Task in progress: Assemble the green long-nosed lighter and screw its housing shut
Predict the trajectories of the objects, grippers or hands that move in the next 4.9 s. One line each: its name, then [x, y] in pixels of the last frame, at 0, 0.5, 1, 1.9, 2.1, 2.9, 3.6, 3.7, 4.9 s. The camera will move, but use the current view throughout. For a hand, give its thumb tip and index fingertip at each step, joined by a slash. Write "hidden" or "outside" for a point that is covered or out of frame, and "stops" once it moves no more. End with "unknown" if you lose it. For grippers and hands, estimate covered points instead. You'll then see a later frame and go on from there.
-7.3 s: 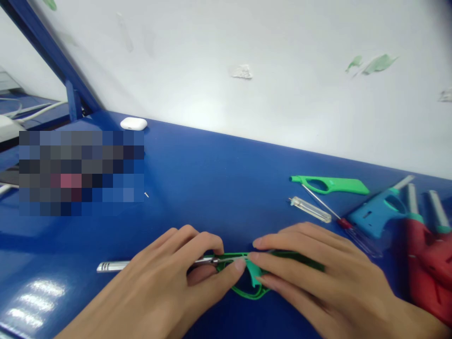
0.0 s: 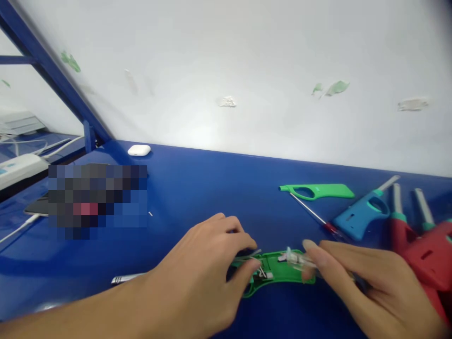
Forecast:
clear plastic fuel tank: [304, 261] [301, 265] [298, 271] [292, 269] [291, 270] stops
left hand: [256, 256]/[260, 262] [249, 250]/[258, 262] [252, 253]/[261, 270] [250, 254]/[260, 270] [250, 254]/[263, 268] [252, 259]/[254, 275] [249, 255]/[254, 266] [251, 255]/[261, 262] [247, 252]/[260, 260]
right hand: [304, 254]/[321, 291] [291, 258]/[310, 290] [295, 268]/[289, 281] [289, 274]/[280, 266] [285, 268]/[284, 277] [284, 268]/[285, 286] [289, 262]/[291, 286] [289, 266]/[292, 287] [290, 268]/[294, 293]

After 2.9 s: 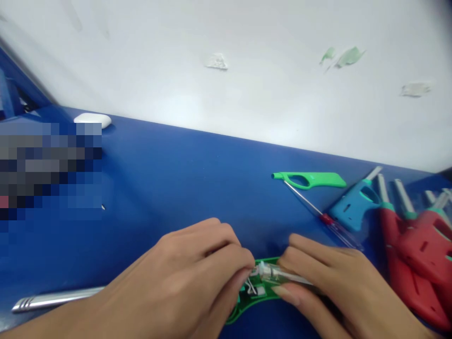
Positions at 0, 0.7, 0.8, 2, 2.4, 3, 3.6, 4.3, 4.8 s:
green lighter body with long metal nozzle: [247, 289] [246, 288] [248, 290] [246, 289] [247, 289] [246, 291] [250, 277] [251, 269] [249, 271]
clear plastic fuel tank: [288, 276] [290, 275] [291, 277] [290, 277] [291, 279] [290, 280] [297, 264] [293, 252] [287, 255]
left hand: [245, 269]/[247, 290] [241, 264]/[247, 279] [243, 264]/[256, 272] [238, 259]/[254, 268] [235, 268]/[252, 280] [229, 265]/[251, 278] [222, 261]/[250, 262] [235, 265]/[243, 253] [241, 275]/[245, 266]
right hand: [292, 283]/[282, 295] [297, 274]/[290, 296] [297, 279]/[290, 297] [300, 283]/[295, 306] [297, 284]/[294, 303] [298, 283]/[292, 304] [282, 261]/[280, 261] [281, 249]/[281, 250] [287, 249]/[274, 249]

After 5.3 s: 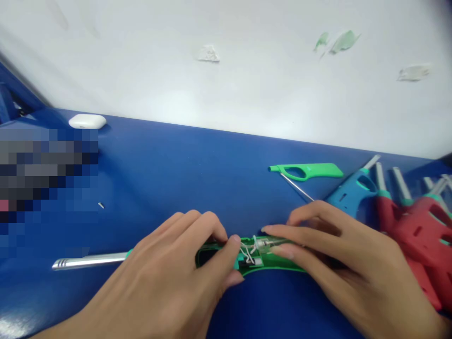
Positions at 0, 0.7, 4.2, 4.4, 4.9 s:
green lighter body with long metal nozzle: [244, 255] [242, 251] [227, 257] [227, 255] [224, 257]
green housing cover half: [308, 170] [308, 170] [323, 205] [299, 242] [282, 245]
left hand: [236, 254]/[242, 246] [233, 277]/[242, 261] [188, 251]/[211, 233] [178, 246]/[212, 244] [176, 243]/[212, 243]
right hand: [283, 244]/[267, 236] [275, 245]/[259, 238] [316, 196]/[289, 168] [289, 229]/[269, 188] [284, 274]/[260, 227]

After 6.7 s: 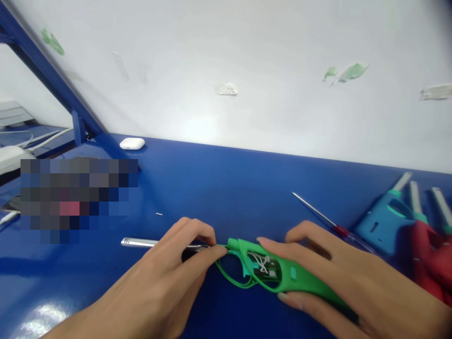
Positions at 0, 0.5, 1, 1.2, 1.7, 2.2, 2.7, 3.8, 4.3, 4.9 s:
green lighter body with long metal nozzle: [244, 266] [241, 266] [238, 266] [237, 266] [234, 267] [232, 267] [235, 269] [238, 273] [239, 273] [257, 243]
green housing cover half: [291, 274] [289, 274] [280, 271] [275, 270] [274, 269] [273, 267] [262, 270] [259, 276] [259, 275] [279, 244]
left hand: [195, 257]/[230, 253] [195, 255]/[233, 257] [203, 251]/[210, 254] [207, 252]/[213, 248] [200, 244]/[221, 232] [200, 245]/[222, 234] [196, 248]/[221, 239] [184, 262]/[225, 254] [190, 259]/[225, 258] [217, 222]/[242, 223]
right hand: [287, 284]/[256, 248] [291, 286]/[258, 241] [282, 291]/[256, 245] [274, 281]/[249, 245] [276, 290]/[248, 247] [274, 281]/[248, 242] [262, 288]/[238, 242] [260, 288]/[237, 249] [274, 271]/[252, 258] [284, 250]/[289, 245]

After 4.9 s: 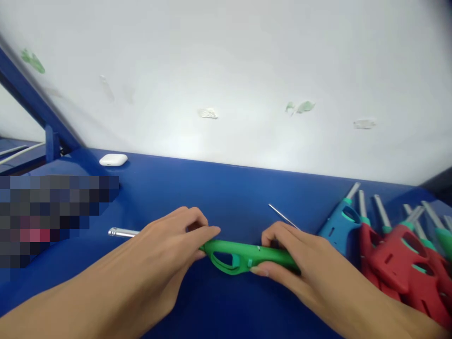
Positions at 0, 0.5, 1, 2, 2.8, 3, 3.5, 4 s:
green lighter body with long metal nozzle: [234, 257] [238, 257] [240, 267] [235, 266] [237, 260] [236, 259] [235, 225] [232, 244]
green housing cover half: [253, 256] [255, 255] [257, 270] [248, 267] [252, 259] [249, 258] [252, 229] [248, 252]
left hand: [197, 239]/[221, 239] [217, 256]/[231, 247] [210, 251]/[226, 254] [212, 262]/[234, 257] [209, 260]/[230, 257] [214, 261]/[232, 243] [170, 203]/[196, 191] [187, 221]/[207, 216]
right hand: [256, 261]/[265, 256] [263, 266]/[255, 254] [258, 280]/[252, 261] [273, 282]/[248, 262] [259, 270]/[246, 242] [257, 256]/[245, 244] [263, 236]/[263, 228] [260, 246]/[242, 237]

